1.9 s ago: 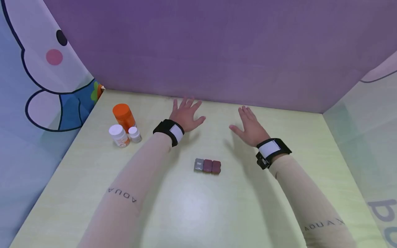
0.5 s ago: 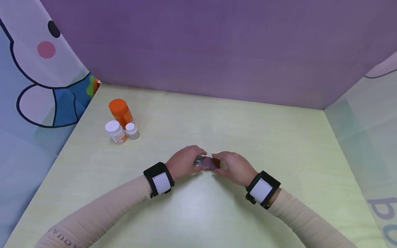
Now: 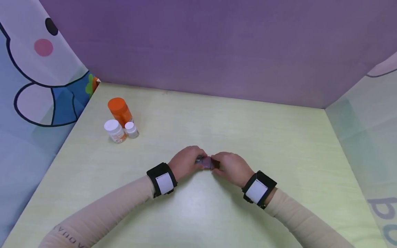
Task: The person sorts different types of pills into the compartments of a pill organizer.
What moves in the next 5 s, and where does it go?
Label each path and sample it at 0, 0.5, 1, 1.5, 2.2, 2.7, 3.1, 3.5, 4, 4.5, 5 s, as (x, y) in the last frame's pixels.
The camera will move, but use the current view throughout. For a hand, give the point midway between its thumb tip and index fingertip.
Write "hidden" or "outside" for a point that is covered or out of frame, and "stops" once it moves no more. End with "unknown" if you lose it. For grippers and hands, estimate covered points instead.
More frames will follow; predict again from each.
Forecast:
right hand: (210, 166) (211, 166) (212, 166) (213, 165) (211, 165) (212, 154) (212, 148) (213, 145) (213, 147) (214, 144) (214, 160)

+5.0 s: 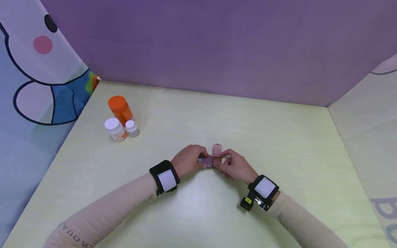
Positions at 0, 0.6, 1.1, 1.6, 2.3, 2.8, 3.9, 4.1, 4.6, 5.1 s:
small white pill bottle: (133, 130) (133, 130) (133, 130) (135, 129) (138, 128) (144, 137) (170, 163) (181, 175) (205, 194) (208, 195)
small white bottle cap: (130, 124) (130, 124) (130, 124) hidden hidden (142, 134) (169, 160) (181, 173) (207, 194) (210, 195)
left hand: (205, 161) (205, 160) (177, 126) (142, 122) (142, 127) (149, 133) (176, 163) (186, 175) (209, 194) (209, 196)

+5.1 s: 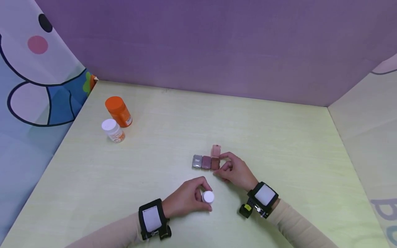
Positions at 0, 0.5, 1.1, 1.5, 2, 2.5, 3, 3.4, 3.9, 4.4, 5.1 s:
right hand: (214, 164) (215, 172) (202, 193) stops

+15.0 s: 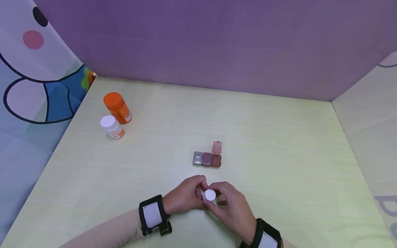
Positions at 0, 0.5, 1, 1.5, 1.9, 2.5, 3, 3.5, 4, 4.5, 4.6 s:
small white bottle cap: (210, 195) (210, 195) (210, 195) (217, 189) (224, 187) (235, 191) (242, 190) stops
right hand: (204, 193) (204, 191) (204, 192) (210, 187) (219, 184) (228, 188) (236, 189) (231, 185) (209, 190) (204, 192) (204, 192)

